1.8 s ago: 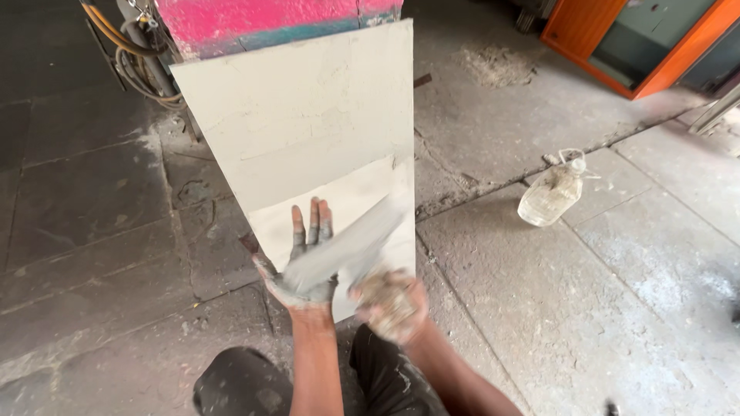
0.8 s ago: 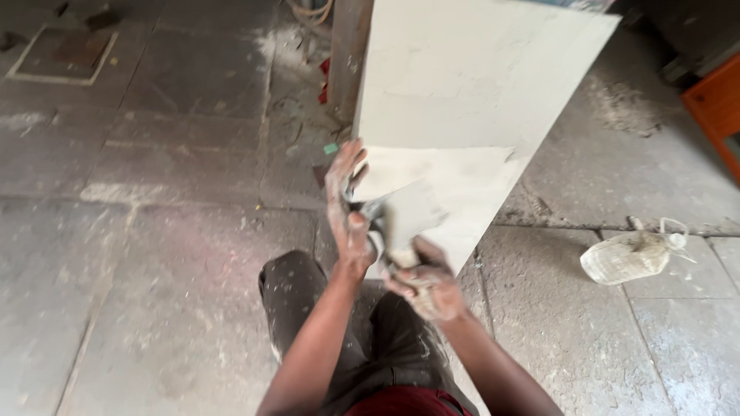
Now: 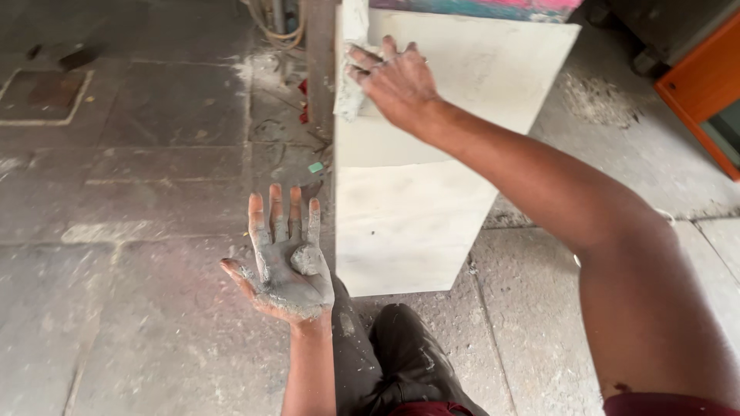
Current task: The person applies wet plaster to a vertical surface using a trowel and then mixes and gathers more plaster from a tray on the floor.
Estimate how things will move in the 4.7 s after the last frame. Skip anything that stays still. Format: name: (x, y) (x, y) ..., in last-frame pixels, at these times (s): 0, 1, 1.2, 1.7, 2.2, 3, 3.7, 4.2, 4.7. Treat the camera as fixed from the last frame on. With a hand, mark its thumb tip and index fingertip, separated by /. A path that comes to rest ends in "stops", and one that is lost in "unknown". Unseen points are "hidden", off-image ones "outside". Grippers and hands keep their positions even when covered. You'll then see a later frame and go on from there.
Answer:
wide metal putty trowel: (354, 60) (382, 315) (416, 253) (366, 299) (379, 313) (454, 166) (276, 203) (335, 290) (348, 67)
left hand: (221, 266)/(256, 196) (359, 220)/(378, 205) (362, 250)/(349, 190) (256, 256)/(298, 195) (372, 236)/(369, 236) (134, 408)/(162, 376) (188, 281)/(170, 252) (242, 286)/(250, 222) (181, 301)/(214, 225)
right hand: (396, 83)/(356, 67) (409, 350)/(385, 325) (435, 309)/(420, 289) (375, 326)/(370, 286) (399, 351)/(388, 335) (416, 193)/(464, 175) (271, 248)/(287, 200) (345, 320)/(327, 276) (396, 85)/(351, 70)

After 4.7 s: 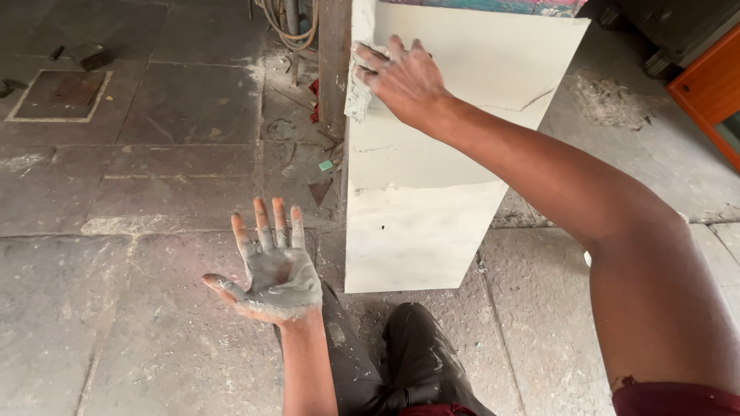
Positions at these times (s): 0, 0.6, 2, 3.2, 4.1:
wide metal putty trowel: (362, 64) (591, 92) (382, 137) (417, 298) (363, 222)
left hand: (203, 282)/(233, 212) (286, 242)/(314, 193) (194, 276)/(247, 203) (405, 251)/(420, 251) (146, 305)/(192, 215)
right hand: (409, 80)/(365, 67) (611, 130)/(585, 100) (427, 160)/(376, 140) (437, 336)/(416, 307) (411, 243)/(359, 223)

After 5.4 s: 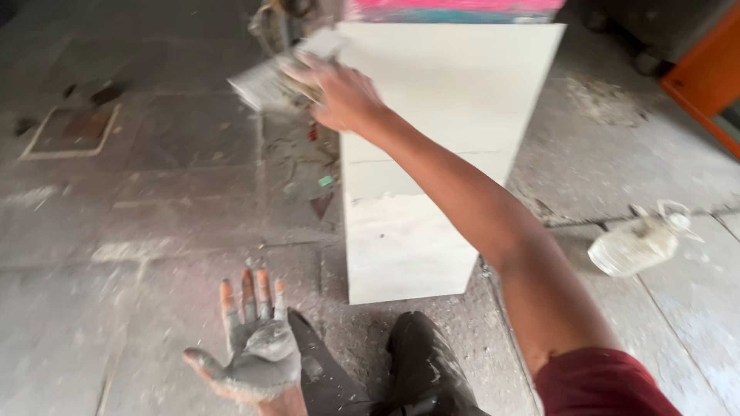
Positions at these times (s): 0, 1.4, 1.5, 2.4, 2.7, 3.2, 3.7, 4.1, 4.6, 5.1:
wide metal putty trowel: (289, 72) (492, 215) (490, 204) (313, 200) (253, 257) (346, 295) (345, 152) (499, 150) (429, 298) (394, 268)
left hand: (184, 358)/(228, 284) (252, 243)/(254, 237) (236, 258)/(241, 243) outside (174, 364)/(162, 335) (254, 295)/(258, 231) (222, 311)/(243, 245) (239, 316)/(268, 248) (398, 279)/(398, 262) (361, 275)/(345, 220)
right hand: (324, 108)/(284, 64) (486, 236)/(490, 220) (479, 216)/(491, 199) (278, 214)/(326, 206) (264, 292)/(264, 255) (357, 329)/(349, 292) (381, 175)/(348, 163) (530, 176)/(495, 154) (448, 331)/(429, 307) (417, 326)/(409, 288)

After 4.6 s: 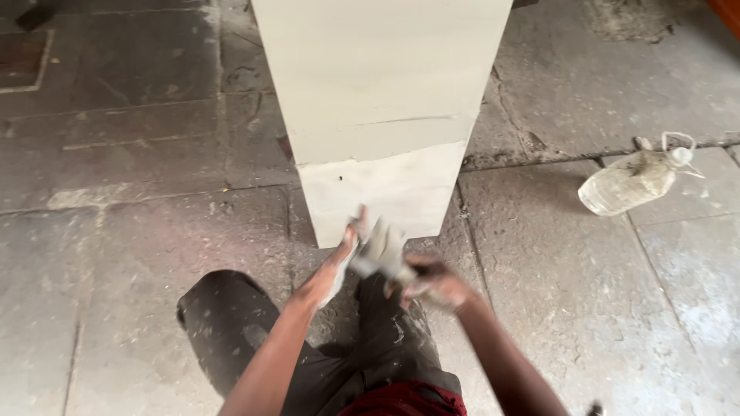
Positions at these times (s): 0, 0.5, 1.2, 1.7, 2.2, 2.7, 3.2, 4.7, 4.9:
wide metal putty trowel: (383, 252) (335, 222) (298, 74) (472, 76) (342, 285) (465, 161) (384, 157) (307, 120) (326, 117)
left hand: (339, 235)/(353, 213) (281, 234)/(276, 167) (139, 256)/(202, 194) (168, 248)/(230, 192) (326, 218)/(361, 235) (186, 190)/(216, 178) (77, 351)/(90, 337) (210, 238)/(250, 208) (216, 234)/(252, 206)
right hand: (397, 288)/(383, 261) (356, 286)/(350, 244) (345, 96)/(297, 87) (490, 123)/(462, 79) (361, 316)/(346, 297) (449, 183)/(463, 167) (346, 187)/(390, 166) (345, 144)/(307, 129) (357, 149)/(328, 130)

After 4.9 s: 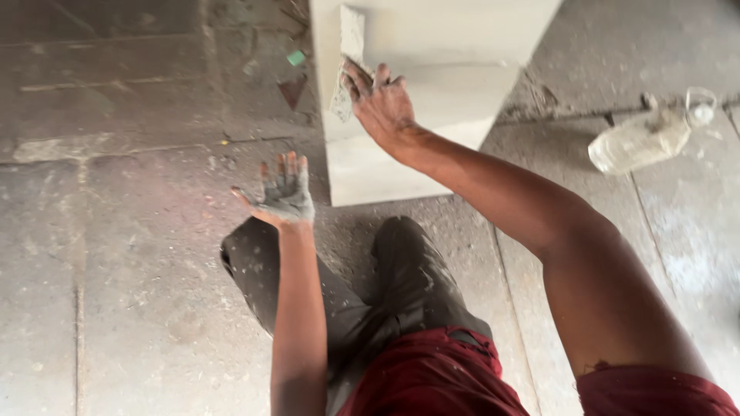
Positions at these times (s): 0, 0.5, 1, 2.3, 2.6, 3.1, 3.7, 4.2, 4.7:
wide metal putty trowel: (350, 60) (552, 93) (385, 248) (386, 242) (486, 142) (424, 136) (261, 125) (291, 203) (333, 106)
left hand: (229, 193)/(262, 162) (267, 172)/(297, 149) (364, 190)/(390, 191) (315, 176)/(339, 189) (254, 153)/(280, 155) (194, 193)/(230, 162) (146, 235)/(169, 199) (231, 185)/(222, 135) (194, 196)/(235, 157)
right hand: (383, 99)/(351, 76) (540, 128)/(528, 95) (415, 282)/(395, 259) (404, 267)/(386, 252) (478, 162)/(485, 145) (388, 161)/(426, 143) (249, 154)/(262, 147) (310, 230)/(304, 224) (369, 130)/(333, 114)

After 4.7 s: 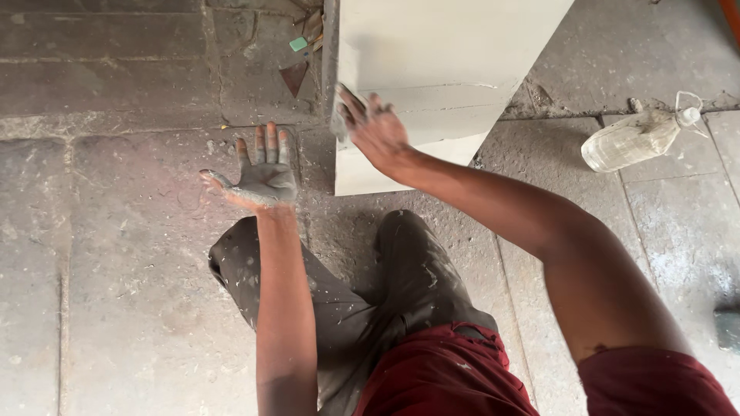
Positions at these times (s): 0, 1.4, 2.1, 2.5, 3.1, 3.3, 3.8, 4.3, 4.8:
wide metal putty trowel: (345, 92) (422, 248) (327, 198) outside outside (565, 1) (422, 206) (459, 189) (469, 148)
left hand: (201, 178)/(241, 142) (390, 163)/(360, 135) (170, 233)/(200, 161) (183, 208)/(217, 155) (202, 188)/(238, 148) (215, 192)/(251, 155) (405, 185)/(380, 167) (315, 135)/(318, 145) (244, 155)/(271, 144)
right hand: (380, 119)/(343, 101) (449, 283)/(424, 266) (356, 224)/(322, 206) outside outside (580, 2)/outside (437, 238)/(427, 226) (471, 215)/(451, 201) (439, 163)/(465, 149)

